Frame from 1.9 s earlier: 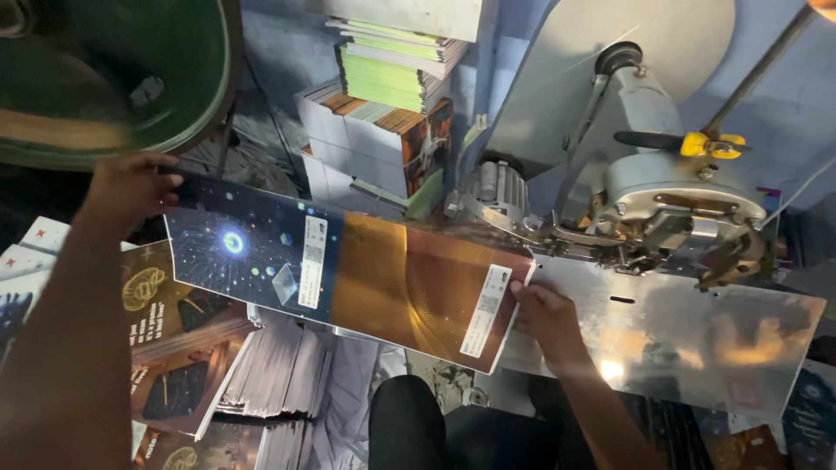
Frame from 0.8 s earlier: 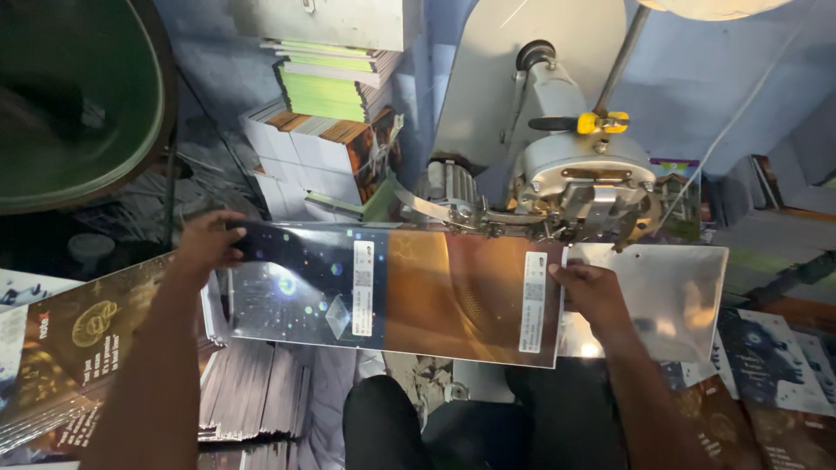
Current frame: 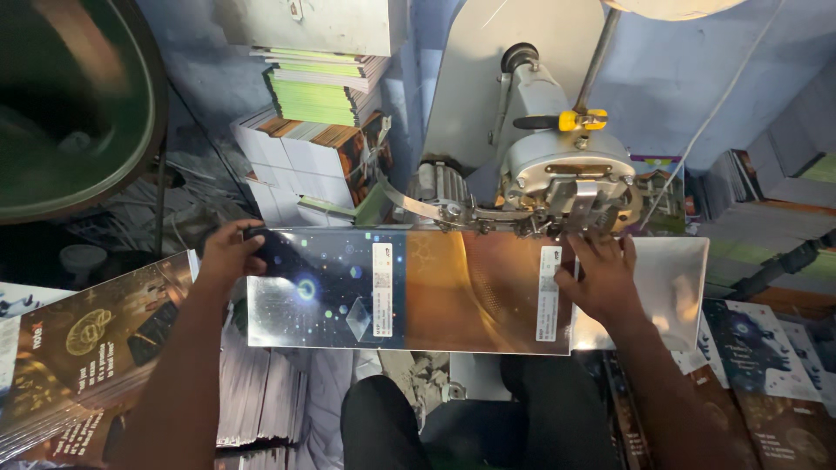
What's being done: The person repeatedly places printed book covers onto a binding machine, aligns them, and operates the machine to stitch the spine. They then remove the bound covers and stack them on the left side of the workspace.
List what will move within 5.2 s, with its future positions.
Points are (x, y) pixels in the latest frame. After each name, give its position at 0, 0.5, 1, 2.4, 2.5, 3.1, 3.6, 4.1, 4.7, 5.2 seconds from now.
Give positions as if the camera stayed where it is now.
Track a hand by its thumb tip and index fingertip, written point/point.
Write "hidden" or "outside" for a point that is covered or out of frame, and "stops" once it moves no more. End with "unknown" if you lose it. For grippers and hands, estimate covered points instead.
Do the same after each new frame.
long blue and brown printed booklet: (406, 290) (412, 293) (422, 294) (489, 295) (494, 294) (523, 293) (531, 292) (570, 295) (582, 293) (609, 294)
left hand: (261, 240)/(260, 225) (265, 243)/(265, 226) (274, 245)/(270, 228) (338, 249)/(314, 220) (342, 251)/(324, 235) (368, 256)/(365, 233) (379, 258)/(364, 237) (418, 268)/(415, 248) (429, 267)/(425, 247) (452, 273)/(451, 248)
right hand: (556, 274)/(571, 232) (561, 282)/(574, 233) (569, 279)/(581, 231) (554, 263)/(565, 236) (556, 263)/(570, 232) (587, 263)/(599, 244) (575, 257)/(609, 231) (572, 263)/(584, 231) (582, 260)/(593, 228) (571, 264)/(576, 229)

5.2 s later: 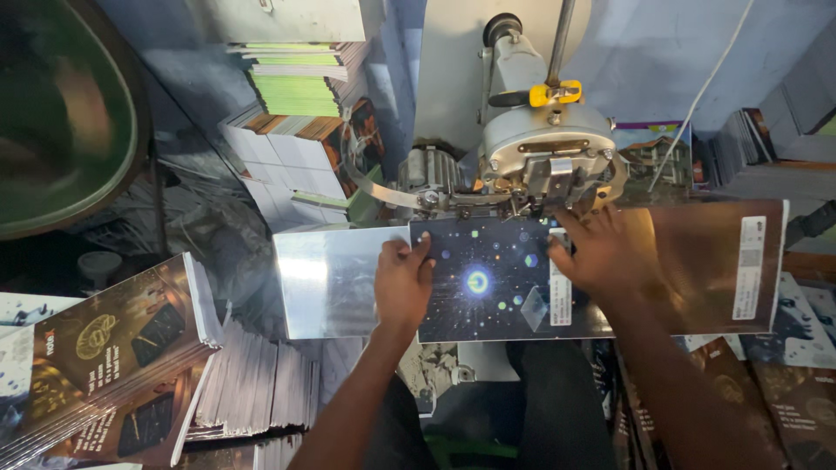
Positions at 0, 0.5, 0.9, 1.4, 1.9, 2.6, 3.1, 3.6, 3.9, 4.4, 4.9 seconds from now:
long blue and brown printed booklet: (590, 274) (621, 271) (629, 269) (653, 270) (680, 268) (690, 265) (697, 263) (726, 268) (755, 266) (816, 329) outside
left hand: (431, 263)/(427, 237) (455, 269)/(453, 234) (461, 268)/(461, 231) (482, 271)/(486, 235) (496, 279)/(498, 237) (495, 282)/(504, 244) (501, 288)/(506, 241) (498, 290)/(502, 246) (501, 293)/(503, 246) stops
right hand: (552, 245)/(556, 209) (584, 240)/(591, 212) (592, 238)/(600, 203) (546, 246)/(554, 212) (573, 244)/(582, 212) (582, 245)/(586, 212) (649, 254)/(631, 189) (686, 248)/(672, 191) (730, 248)/(731, 216) outside outside

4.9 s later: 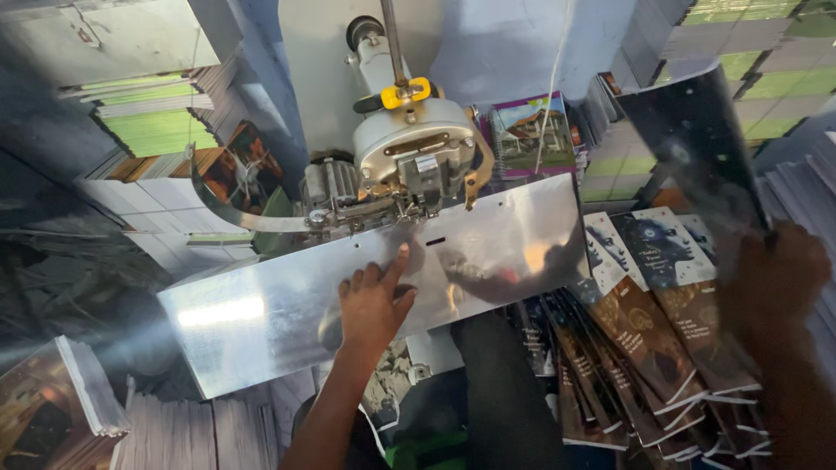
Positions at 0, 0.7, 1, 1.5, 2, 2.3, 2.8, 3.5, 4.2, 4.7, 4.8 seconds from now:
long blue and brown printed booklet: (731, 242) (450, 381) stops
long blue and brown printed booklet: (20, 415) (20, 415) (20, 415) (20, 415) (20, 415) (20, 415) (20, 415) outside outside outside outside
left hand: (412, 295)/(405, 248) (410, 295)/(402, 248) (410, 294)/(404, 248) (410, 297)/(399, 249) (375, 311)/(373, 290) (283, 326)/(275, 322) (103, 415)/outside (123, 441)/(45, 417) outside/(54, 448) outside outside
right hand: (758, 248)/(762, 258) (595, 273)/(600, 242) (590, 238)/(590, 209) (506, 242)/(503, 210) (438, 245)/(447, 201) (427, 246)/(442, 204) (423, 250)/(437, 207) (426, 253)/(437, 207) (328, 330)/(315, 307) (121, 451)/(145, 436) (104, 442)/(131, 437)

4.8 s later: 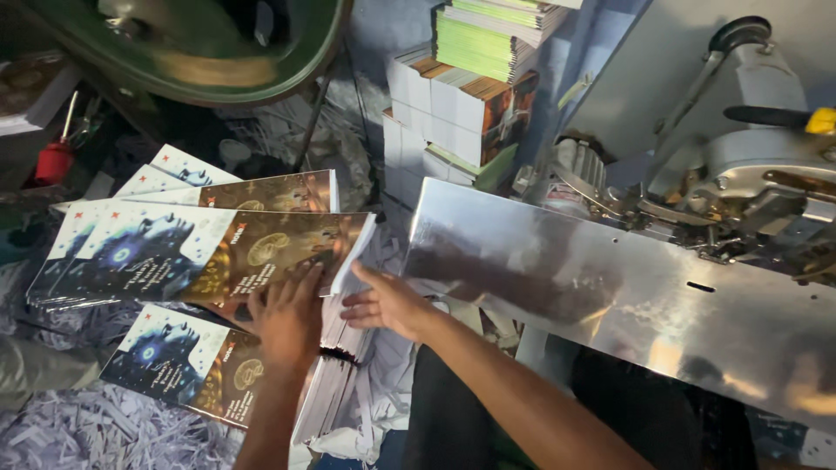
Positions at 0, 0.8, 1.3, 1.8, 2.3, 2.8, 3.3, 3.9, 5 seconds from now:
long blue and brown printed booklet: (212, 256) (278, 266) (324, 262) (328, 261) (331, 261) (343, 260) (373, 264) (409, 257) (378, 239)
left hand: (314, 294)/(315, 264) (374, 291)/(370, 275) (364, 222)/(358, 195) (372, 221)/(364, 197) (359, 217)/(350, 206) (370, 219)/(360, 204) (360, 222)/(338, 208) (247, 186)/(229, 189) (129, 201)/(108, 180)
right hand: (361, 268)/(358, 274) (413, 265)/(409, 250) (459, 258)/(445, 235) (467, 261)/(458, 239) (472, 278)/(468, 261) (483, 297)/(475, 285) (536, 314)/(528, 298) (581, 315)/(564, 312) (601, 292)/(572, 289)

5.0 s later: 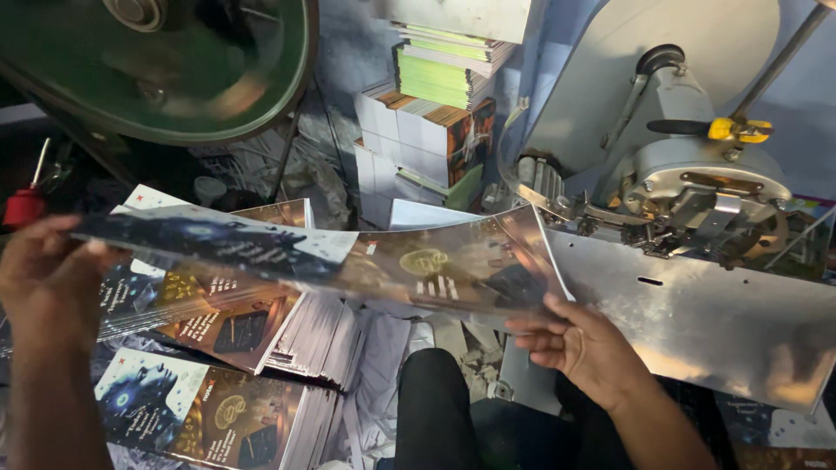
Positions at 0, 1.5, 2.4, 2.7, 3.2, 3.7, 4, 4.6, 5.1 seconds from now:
long blue and brown printed booklet: (337, 264) (285, 205) (388, 247) (417, 256) (457, 267) (478, 271) (491, 275) stops
left hand: (100, 248)/(79, 229) (81, 78)/(61, 55) (260, 163)/(255, 155) (296, 172)/(293, 165) (340, 183)/(337, 175) (358, 191)/(356, 183) (369, 193)/(370, 186) stops
right hand: (557, 299)/(533, 299) (503, 271)/(504, 287) (556, 254)/(551, 257) (588, 260)/(587, 267) (637, 268)/(631, 268) (658, 270)/(652, 280) (666, 281)/(691, 300) (666, 294)/(692, 257) (669, 295)/(692, 257)

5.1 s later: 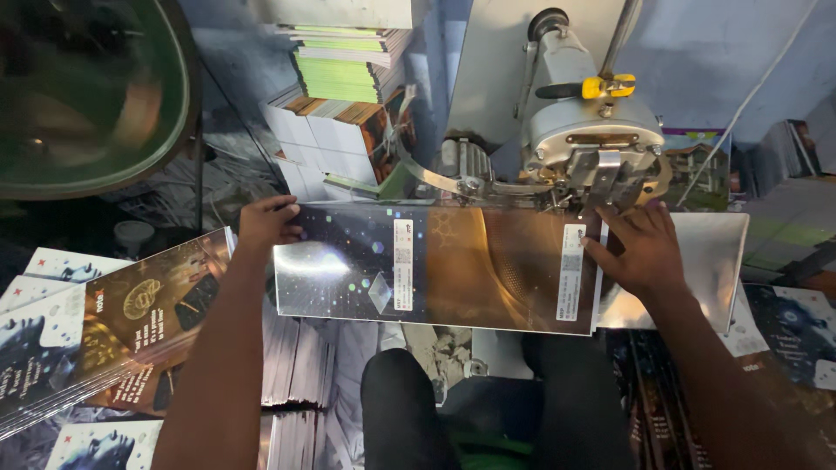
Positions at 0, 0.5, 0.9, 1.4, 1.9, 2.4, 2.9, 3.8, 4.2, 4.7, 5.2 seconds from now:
long blue and brown printed booklet: (430, 266) (448, 266) (473, 266) (492, 268) (509, 267) (532, 268) (540, 267) (594, 269) (600, 272) (627, 272) (653, 273)
left hand: (295, 209)/(294, 200) (313, 210)/(311, 200) (340, 210)/(334, 200) (355, 211)/(347, 198) (369, 213)/(359, 200) (391, 216)/(383, 200) (397, 215)/(383, 194) (432, 243)/(433, 221) (435, 244)/(438, 221) (458, 245)/(465, 223) (482, 245)/(490, 224)
right hand: (586, 247)/(600, 207) (608, 247)/(625, 218) (636, 247)/(651, 205) (656, 248)/(671, 205) (594, 231)/(605, 206) (594, 236)/(609, 207) (602, 234)/(617, 201) (594, 238)/(605, 205) (599, 239)/(610, 206) (575, 237)/(590, 202) (602, 241)/(614, 208)

